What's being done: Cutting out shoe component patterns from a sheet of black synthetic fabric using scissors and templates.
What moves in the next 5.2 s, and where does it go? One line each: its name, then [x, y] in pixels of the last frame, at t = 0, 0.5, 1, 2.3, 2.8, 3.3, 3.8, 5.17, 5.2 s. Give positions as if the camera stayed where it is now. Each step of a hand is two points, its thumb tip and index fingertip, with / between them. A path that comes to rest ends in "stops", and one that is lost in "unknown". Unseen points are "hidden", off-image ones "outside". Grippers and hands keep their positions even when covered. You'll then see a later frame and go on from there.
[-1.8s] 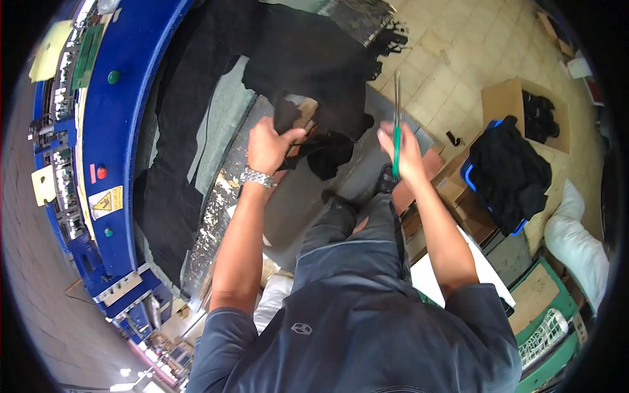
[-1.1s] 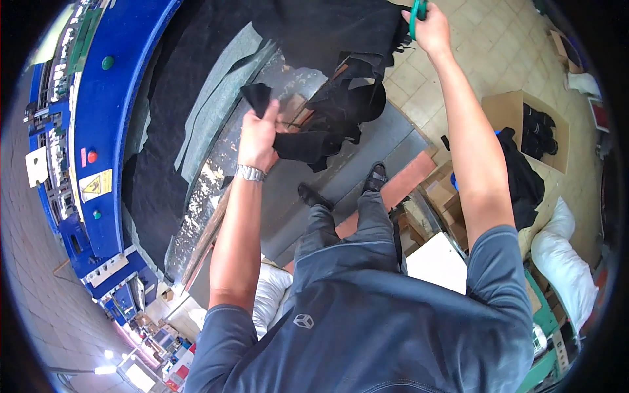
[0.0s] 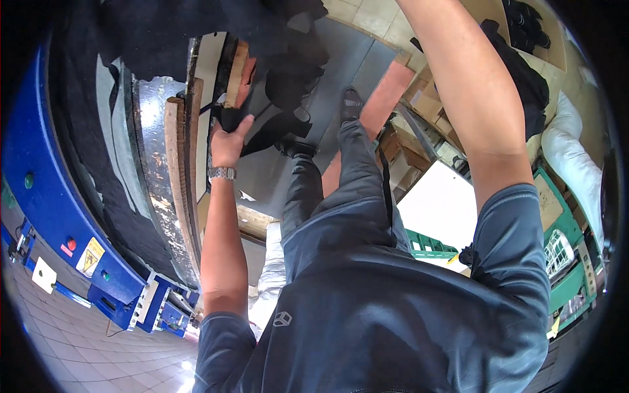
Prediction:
green-handled scissors: hidden hidden hidden [116, 27] [59, 72] [91, 11] [124, 23] [217, 138] [211, 149]
large black fabric sheet: [98, 79] [51, 288] [97, 297] [111, 169] [96, 183] [101, 178] [120, 201] [106, 191] [106, 194]
black fabric offcut: [275, 113] [187, 236] [138, 289] [157, 202] [152, 199] [157, 198] [178, 184] [170, 204] [168, 206]
left hand: [251, 118]/[243, 115] [166, 290]/[160, 278] [92, 316]/[96, 314] [144, 148]/[128, 153] [126, 192]/[151, 144] [151, 190]/[164, 187] [163, 171]/[173, 162] [152, 188]/[165, 187] [150, 189]/[162, 189]

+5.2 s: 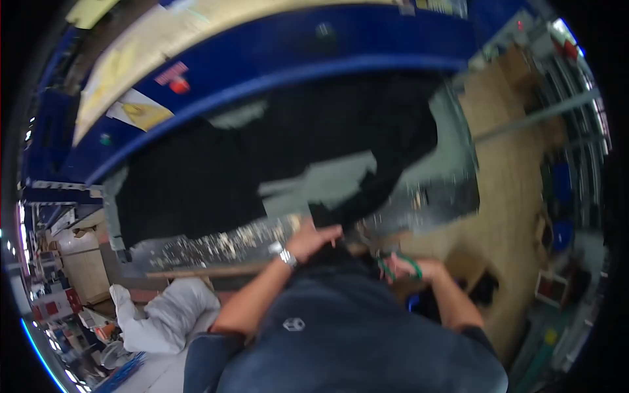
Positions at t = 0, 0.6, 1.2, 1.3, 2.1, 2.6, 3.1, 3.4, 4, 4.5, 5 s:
green-handled scissors: [389, 260] [377, 256] [369, 252] [366, 252] [355, 251] [354, 246] [358, 245] [354, 243] [353, 239] [306, 51] outside
large black fabric sheet: [275, 147] [280, 164] [276, 158] [273, 159] [251, 157] [251, 153] [250, 154] [253, 153] [251, 153] [227, 165] [227, 165]
black fabric offcut: [329, 246] [337, 253] [323, 249] [324, 248] [325, 255] [328, 248] [326, 246] [326, 249] [329, 246] [306, 258] [250, 303]
left hand: [341, 227]/[337, 233] [349, 242]/[341, 230] [330, 224]/[334, 237] [331, 225]/[334, 235] [337, 239]/[332, 238] [334, 235]/[325, 238] [329, 237]/[325, 238] [332, 240]/[327, 242] [332, 241]/[329, 241] [306, 252]/[305, 245] [251, 298]/[250, 295]
right hand: [390, 252]/[379, 273] [387, 252]/[373, 272] [364, 257]/[376, 270] [369, 251]/[370, 270] [353, 245]/[359, 264] [348, 247]/[360, 259] [349, 249]/[363, 258] [344, 246]/[361, 257] [343, 241]/[364, 254] [314, 92]/[350, 70] [275, 5]/outside

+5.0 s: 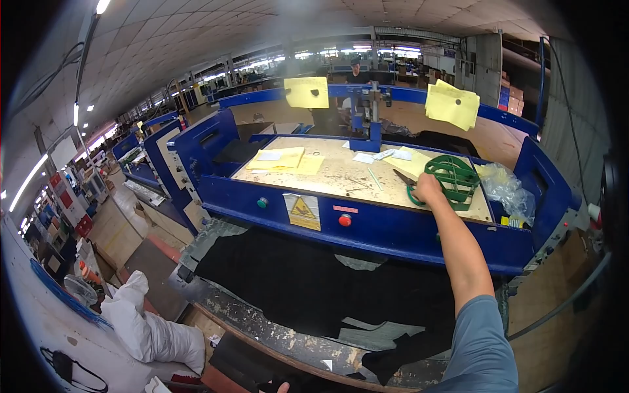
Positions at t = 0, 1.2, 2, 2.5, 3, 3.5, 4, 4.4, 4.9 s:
black fabric offcut: [280, 384] [226, 326] [250, 345] [222, 303] [269, 327] [230, 326] [261, 302] [261, 299] [210, 288]
left hand: [286, 381]/[283, 380] [264, 344]/[248, 328] [226, 349]/[249, 346] [222, 314]/[216, 297] [244, 327]/[257, 318] [217, 346]/[218, 321] [255, 321]/[249, 296] [252, 313]/[243, 297] [188, 289]/[202, 280]
right hand: [417, 194]/[423, 187] [222, 338]/[223, 298] [251, 323]/[248, 313] [237, 343]/[239, 314] [269, 347]/[270, 328] [245, 317]/[241, 294] [282, 327]/[293, 286] [301, 329]/[308, 308] [227, 304]/[222, 292]

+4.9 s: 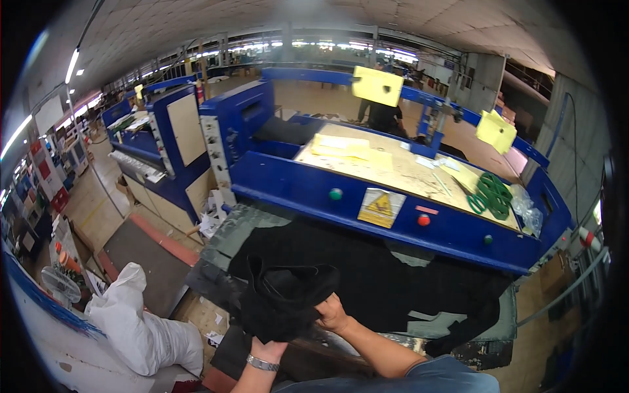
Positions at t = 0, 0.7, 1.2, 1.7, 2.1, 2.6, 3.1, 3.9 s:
black fabric offcut: [283, 300] [201, 252] [198, 248] [201, 248] [137, 236] hidden hidden hidden
white woven sack: [143, 329] [143, 329] [143, 329] [143, 329] [119, 300] [100, 315] [63, 315] [80, 328]
left hand: [253, 305]/[269, 290] [219, 268]/[223, 251] [167, 250]/[171, 253] [101, 284]/[97, 299] [103, 289]/[104, 284] [87, 282]/[96, 276] unknown
right hand: [303, 315]/[301, 302] [207, 271]/[205, 236] [212, 289]/[224, 285] [196, 252]/[199, 251] [139, 224]/[139, 227] [91, 310]/[96, 317] [55, 264]/[59, 251] [37, 272]/[37, 269]

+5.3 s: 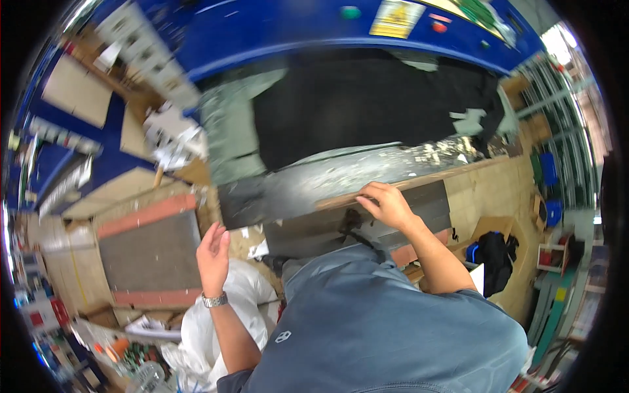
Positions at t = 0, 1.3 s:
large black fabric sheet: [369, 103] [448, 87]
left hand: [226, 234]/[218, 223] [388, 105]/[380, 99]
right hand: [362, 202]/[364, 198] [483, 91]/[494, 94]

